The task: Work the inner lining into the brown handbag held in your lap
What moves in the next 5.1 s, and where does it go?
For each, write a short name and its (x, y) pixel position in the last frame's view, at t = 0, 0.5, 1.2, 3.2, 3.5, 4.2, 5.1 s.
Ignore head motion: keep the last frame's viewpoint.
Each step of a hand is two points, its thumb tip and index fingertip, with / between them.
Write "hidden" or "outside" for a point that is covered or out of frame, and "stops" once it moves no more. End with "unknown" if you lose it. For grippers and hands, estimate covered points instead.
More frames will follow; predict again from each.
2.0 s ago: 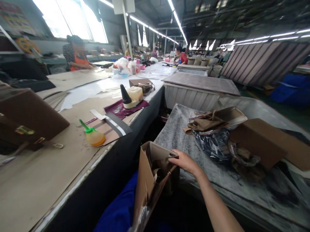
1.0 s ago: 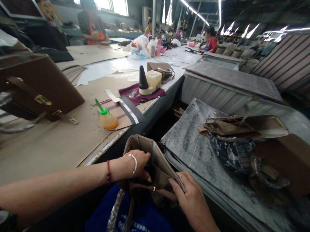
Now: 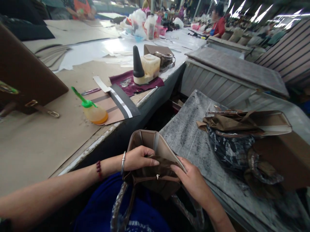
brown handbag with fabric lining: (153, 169) (144, 199) (140, 193) hidden (132, 144) (135, 176) (135, 175)
left hand: (161, 163)/(151, 163) (151, 168)/(145, 172) (148, 163)/(143, 165) unknown
right hand: (174, 164)/(171, 158) (166, 192)/(157, 182) (160, 183)/(158, 190) (266, 109)/(254, 108) (172, 144)/(169, 144) (156, 167)/(153, 170) (156, 165)/(153, 171)

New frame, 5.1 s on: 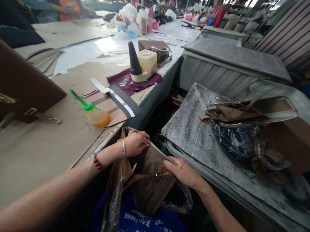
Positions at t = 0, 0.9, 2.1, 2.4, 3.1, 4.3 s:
brown handbag with fabric lining: (144, 174) (142, 177) (144, 174) (142, 175) (145, 174) (146, 154)
left hand: (147, 145)/(144, 149) (147, 144)/(145, 148) (144, 144)/(143, 146) (141, 141)/(139, 144) (142, 139)/(141, 140) (138, 142)/(138, 146)
right hand: (165, 162)/(162, 168) (156, 157)/(160, 164) (149, 148)/(150, 153) (150, 151)/(152, 155) (151, 151)/(149, 153) (154, 160)/(152, 156)

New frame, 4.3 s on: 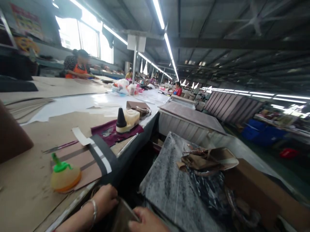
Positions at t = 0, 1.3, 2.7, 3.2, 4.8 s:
brown handbag with fabric lining: (121, 218) outside outside outside outside
left hand: (114, 199)/(113, 205) (118, 195)/(113, 200) (121, 192)/(121, 194) stops
right hand: (131, 227)/(128, 221) (132, 223)/(131, 222) (132, 220)/(130, 220) (131, 221)/(127, 222) (128, 211)/(127, 214)

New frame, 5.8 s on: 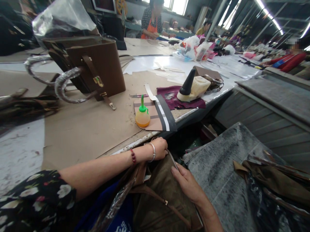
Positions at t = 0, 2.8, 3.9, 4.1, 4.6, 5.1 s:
brown handbag with fabric lining: (159, 195) (177, 199) (174, 194) (172, 186) (169, 179) (168, 180)
left hand: (167, 153)/(166, 155) (152, 204)/(167, 170) (178, 176)/(179, 166) (173, 172)/(175, 162) (165, 168)/(166, 159) (160, 167)/(159, 159)
right hand: (172, 167)/(166, 160) (194, 182)/(189, 192) (176, 167)/(174, 167) (176, 166)/(174, 167) (174, 163)/(172, 164) (170, 169)/(168, 169)

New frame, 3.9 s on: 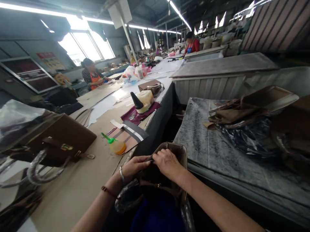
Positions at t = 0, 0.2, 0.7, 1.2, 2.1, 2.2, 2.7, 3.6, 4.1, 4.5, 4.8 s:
brown handbag with fabric lining: (162, 177) (162, 174) (159, 171) (158, 173) (156, 172) (156, 171) (157, 172) (156, 172) (155, 174) (152, 172) (151, 172)
left hand: (152, 163)/(157, 157) (151, 163)/(155, 157) (149, 166)/(151, 160) (145, 168)/(146, 164) (143, 166)/(146, 164) (143, 166)/(146, 164) (144, 166)/(147, 163) (142, 167)/(146, 165) (151, 161)/(154, 162) (147, 158)/(148, 164) (147, 159)/(149, 163)
right hand: (155, 159)/(155, 161) (159, 158)/(160, 161) (157, 158)/(158, 160) (154, 164)/(155, 165) (151, 158)/(154, 163) (151, 158)/(154, 162) (154, 156)/(155, 156) (153, 154)/(152, 157) (151, 155)/(152, 157) (158, 154)/(158, 152) (157, 150)/(159, 149)

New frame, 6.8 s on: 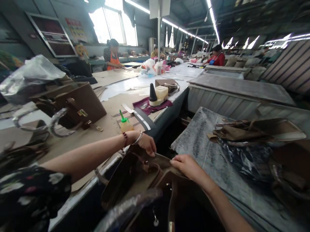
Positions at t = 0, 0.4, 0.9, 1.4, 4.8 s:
brown handbag with fabric lining: (150, 187) (145, 174) (143, 174) (148, 176) (169, 145)
left hand: (155, 157)/(155, 156) (152, 153)/(151, 155) (154, 156)/(152, 159) (154, 157)/(151, 160) (156, 133)/(161, 136)
right hand: (172, 159)/(172, 164) (166, 155)/(167, 159) (165, 163)/(166, 169) (169, 159)/(170, 164) (188, 134)/(180, 133)

